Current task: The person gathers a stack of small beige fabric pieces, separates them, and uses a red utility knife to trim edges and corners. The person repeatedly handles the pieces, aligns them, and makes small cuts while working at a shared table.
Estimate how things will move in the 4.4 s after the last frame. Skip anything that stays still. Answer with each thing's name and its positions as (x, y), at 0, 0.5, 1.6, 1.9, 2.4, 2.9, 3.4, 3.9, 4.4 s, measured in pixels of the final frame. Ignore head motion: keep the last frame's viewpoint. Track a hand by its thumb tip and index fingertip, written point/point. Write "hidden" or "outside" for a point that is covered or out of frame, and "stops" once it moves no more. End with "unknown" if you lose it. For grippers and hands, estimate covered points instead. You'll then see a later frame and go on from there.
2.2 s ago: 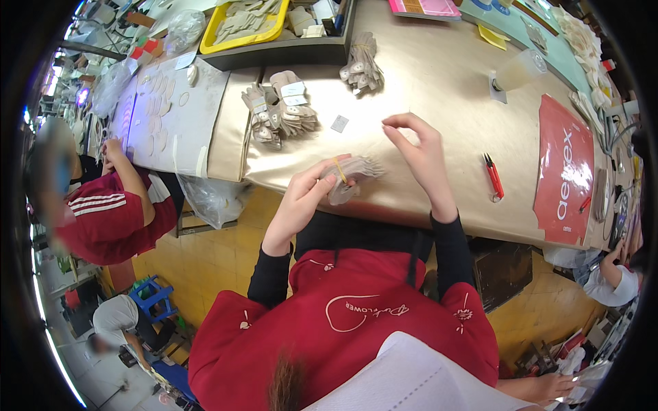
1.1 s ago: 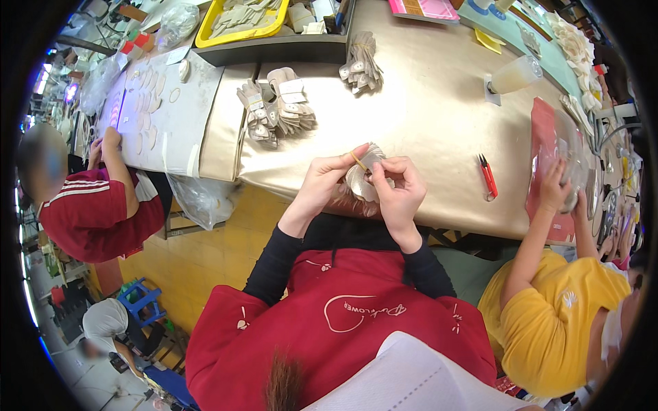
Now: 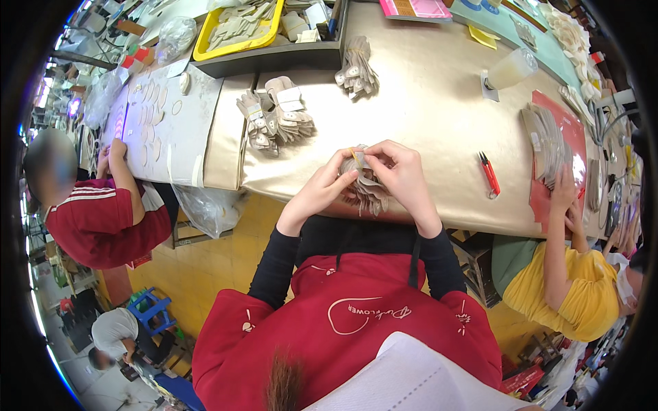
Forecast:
rubber-banded bundle of beige fabric pieces: (365, 183) (366, 184) (375, 184) (375, 185) (392, 182) (392, 198) (410, 197) (402, 194) (379, 147)
small gray paper label: (361, 160) (362, 157) (365, 160) (363, 162) hidden hidden hidden (411, 162) (364, 148)
left hand: (355, 168)/(360, 149) (351, 160)/(360, 147) (357, 164)/(364, 146) (356, 166)/(364, 148) (381, 197)/(395, 181) (375, 233)/(382, 222) (384, 220)/(389, 159) (401, 177)/(399, 160) (376, 162)/(375, 148)
right hand: (368, 156)/(367, 151) (363, 152)/(362, 147) (372, 151)/(370, 148) (370, 153)/(367, 150) (392, 189)/(382, 158) (403, 209)/(393, 196) (409, 212)/(416, 184) (414, 167)/(417, 145) (439, 133)/(449, 115)

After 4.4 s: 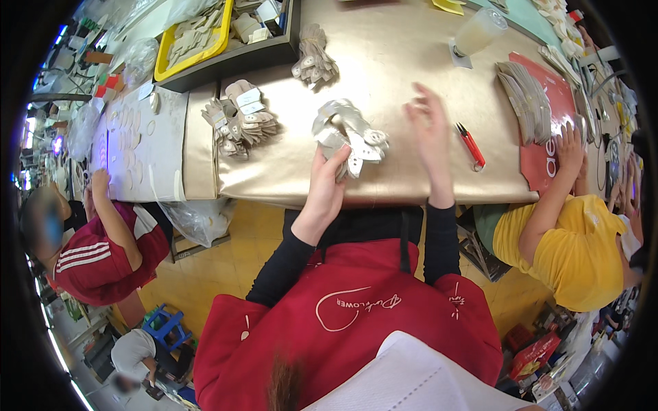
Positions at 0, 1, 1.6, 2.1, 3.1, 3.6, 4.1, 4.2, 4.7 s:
rubber-banded bundle of beige fabric pieces: (347, 134) (349, 178) (345, 177) (344, 179) (342, 174) stops
red thread snips: (471, 145) (429, 168) (408, 159) (408, 164) (362, 135) (366, 136) (370, 137) (378, 139) (360, 142)
left hand: (345, 149)/(344, 135) (340, 179)/(333, 161) (334, 144)/(327, 154) (363, 128)/(359, 138) (360, 113)/(356, 125) (360, 112)/(357, 123) (356, 109)/(354, 120) stops
right hand: (409, 109)/(418, 90) (416, 167)/(423, 146) (403, 162)/(396, 145) (401, 169)/(396, 150) (353, 141)/(346, 130) (357, 141)/(351, 130) (361, 142)/(354, 132) (366, 144)/(359, 135) (350, 148)/(345, 137)

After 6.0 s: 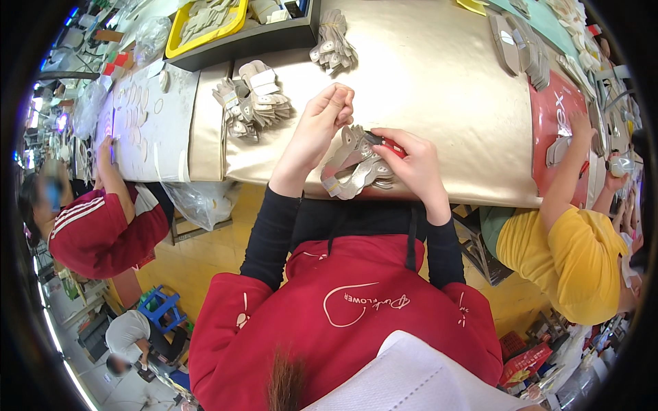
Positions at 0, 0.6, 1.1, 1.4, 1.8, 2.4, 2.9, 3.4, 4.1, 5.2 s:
red thread snips: (387, 145) (385, 141) (394, 149) (387, 142) (382, 140) (394, 140) (400, 165) (410, 162) (390, 161) (379, 165)
left hand: (343, 87)/(351, 102) (301, 70)/(318, 77) (255, 164)/(252, 154) (319, 138)/(326, 126) (354, 128)/(354, 123) (352, 125)/(350, 119) (336, 155)/(333, 147) (337, 170)/(339, 168) (360, 162)/(359, 154) (355, 164)/(358, 163)
right hand: (378, 146)/(377, 132) (377, 143)/(375, 129) (386, 150)/(385, 135) (379, 145)/(380, 131) (377, 143)/(379, 132) (387, 143)/(387, 130) (393, 172)/(387, 151) (401, 164)/(399, 145) (383, 162)/(383, 143) (381, 169)/(379, 160)

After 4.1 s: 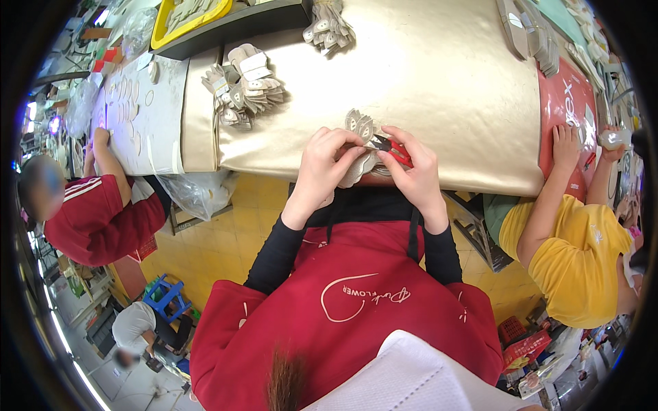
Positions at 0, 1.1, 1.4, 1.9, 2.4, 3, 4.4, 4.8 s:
red thread snips: (392, 150) (380, 154) (414, 136) (392, 142) (377, 142) (385, 142) (379, 140) (370, 138)
left hand: (359, 151)/(358, 143) (354, 153)/(358, 151) (357, 154)/(352, 157) (350, 150)/(354, 131) (358, 143)/(356, 141) (357, 145)/(357, 143) (360, 141)/(354, 137) (357, 141)/(354, 143)
right hand: (384, 150)/(383, 130) (382, 158)/(380, 149) (397, 136)/(400, 125) (383, 142)/(383, 127) (377, 147)/(372, 130) (378, 148)/(367, 133) (385, 144)/(377, 128) (375, 142)/(366, 125)

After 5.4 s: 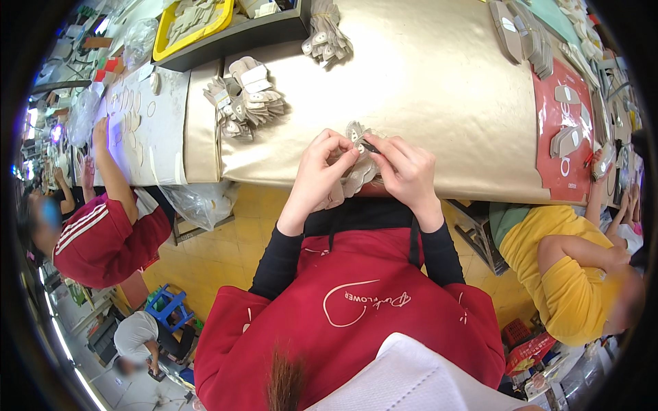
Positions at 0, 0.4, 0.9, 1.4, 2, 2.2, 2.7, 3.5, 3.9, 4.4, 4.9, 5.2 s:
rubber-banded bundle of beige fabric pieces: (357, 169) (348, 170) (342, 166) (358, 167) (357, 166) (360, 166) (359, 165) (357, 167) (355, 168) (355, 169) (358, 165) (364, 163)
red thread snips: (372, 149) (371, 151) (370, 153) (369, 156) (376, 152) (417, 147) (383, 160) (363, 146) (358, 147) (363, 146) (410, 142) (406, 147)
left hand: (357, 151)/(354, 154) (343, 154)/(343, 153) (334, 145)/(334, 150) (354, 155)/(357, 152) (349, 154)/(354, 154) (340, 155)/(344, 159) (350, 149)/(344, 137) (350, 151)/(348, 141) (349, 150)/(349, 139) (349, 151)/(350, 141) (339, 150)/(344, 146) (357, 157)/(353, 139)
right hand: (375, 153)/(366, 136) (368, 157)/(351, 140) (381, 147)/(372, 130) (375, 161)/(365, 141) (380, 157)/(369, 143) (404, 146)/(406, 125) (377, 159)/(373, 140) (367, 150)/(358, 132) (364, 151)/(354, 133) (365, 153)/(352, 136) (398, 141)/(399, 118) (397, 144)/(397, 124)

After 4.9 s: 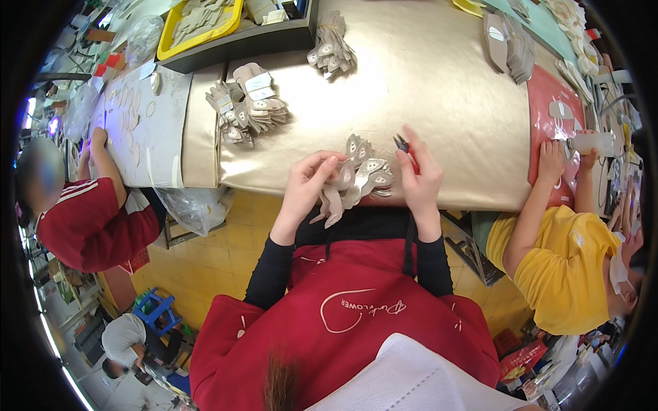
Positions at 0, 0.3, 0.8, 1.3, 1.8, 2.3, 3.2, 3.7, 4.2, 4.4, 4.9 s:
red thread snips: (408, 155) (404, 160) (377, 163) (380, 158) (409, 158) (390, 165) (377, 159) (426, 157) (390, 167) (371, 163) (366, 161)
left hand: (339, 161)/(343, 157) (356, 168)/(352, 150) (352, 157)/(351, 159) (353, 161)/(353, 163) (348, 169)/(346, 171) (348, 169)/(348, 147) (350, 165)/(354, 162) (344, 173)/(342, 163) (345, 165)/(346, 155) (350, 167)/(349, 158) (349, 167)/(352, 161)
right hand: (396, 154)/(398, 132) (395, 157)/(397, 137) (380, 166)/(373, 151) (372, 164)/(363, 152) (397, 156)/(398, 137) (384, 164)/(380, 145) (372, 168)/(359, 156) (412, 154)/(421, 129) (383, 167)/(379, 148) (374, 167)/(368, 152) (369, 166)/(361, 150)

